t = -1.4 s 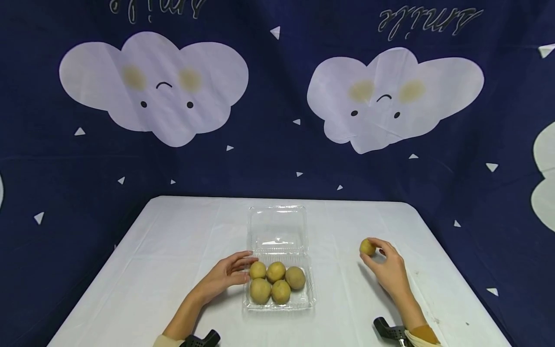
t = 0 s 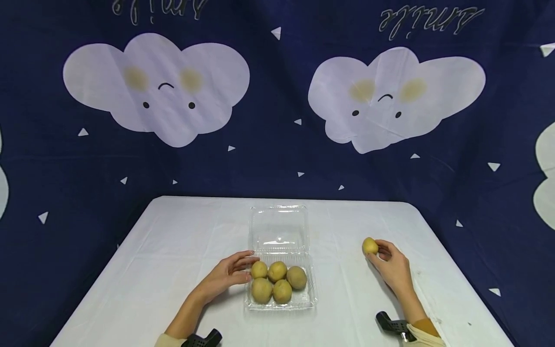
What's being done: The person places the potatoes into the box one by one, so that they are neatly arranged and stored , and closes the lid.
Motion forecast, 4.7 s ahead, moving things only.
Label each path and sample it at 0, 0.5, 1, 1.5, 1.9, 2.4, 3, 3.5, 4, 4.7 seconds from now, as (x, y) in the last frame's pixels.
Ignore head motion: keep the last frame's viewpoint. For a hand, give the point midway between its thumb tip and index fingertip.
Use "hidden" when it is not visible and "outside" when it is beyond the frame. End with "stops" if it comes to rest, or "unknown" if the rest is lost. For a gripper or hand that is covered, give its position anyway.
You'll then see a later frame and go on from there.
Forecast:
small yellow potato: (370, 247) (370, 247) (370, 248) (371, 249) (371, 249) (371, 249) (369, 249) (366, 249) (362, 251) (348, 254)
right hand: (373, 248) (373, 248) (374, 248) (375, 249) (375, 250) (374, 250) (372, 250) (369, 251) (364, 253) (350, 257)

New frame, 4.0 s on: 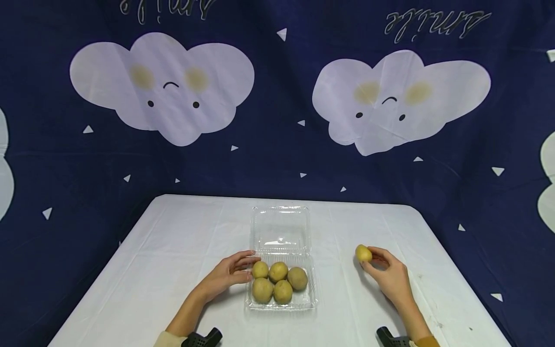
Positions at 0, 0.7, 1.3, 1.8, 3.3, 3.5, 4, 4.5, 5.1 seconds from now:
small yellow potato: (363, 254) (349, 256) (335, 258) (324, 262) (307, 271) (306, 270) (305, 269) (300, 276) (299, 283)
right hand: (366, 255) (351, 259) (338, 261) (328, 265) (310, 273) (310, 273) (308, 272) (303, 278) (301, 289)

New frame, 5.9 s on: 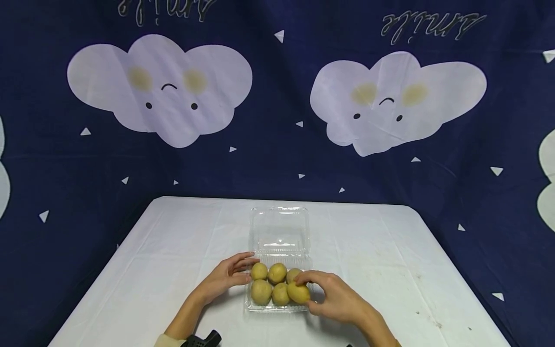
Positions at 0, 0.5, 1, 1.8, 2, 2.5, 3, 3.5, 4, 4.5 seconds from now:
left hand: (253, 266) (253, 266) (253, 266) (253, 266) (253, 266) (252, 264) (252, 263) (252, 264) (250, 262) (247, 255)
right hand: (303, 296) (300, 300) (300, 297) (301, 284) (303, 277) (314, 258) (318, 252) stops

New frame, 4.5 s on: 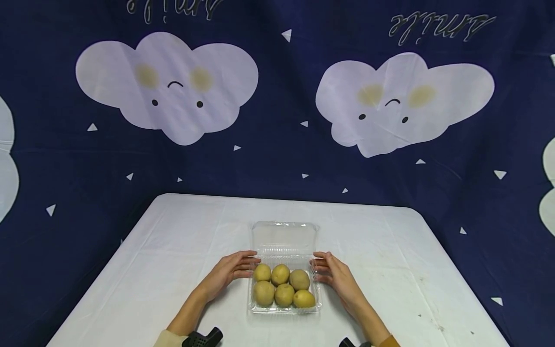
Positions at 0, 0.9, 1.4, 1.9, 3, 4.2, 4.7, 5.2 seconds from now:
clear plastic box with hinged lid: (284, 267) (284, 271) (285, 277) (284, 285) stops
left hand: (250, 253) (253, 253) (253, 253) (255, 257) (255, 265) (253, 279) stops
right hand: (321, 254) (319, 256) (321, 257) (319, 259) (318, 268) (321, 284) (320, 289) (317, 290)

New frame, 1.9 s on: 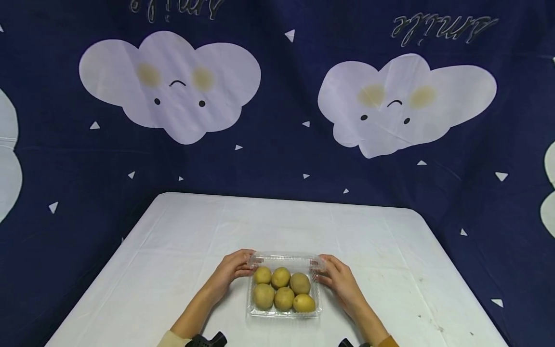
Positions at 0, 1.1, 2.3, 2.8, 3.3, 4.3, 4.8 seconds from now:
left hand: (255, 256) (256, 265) (254, 278) stops
right hand: (320, 259) (318, 268) (321, 284) (320, 289) stops

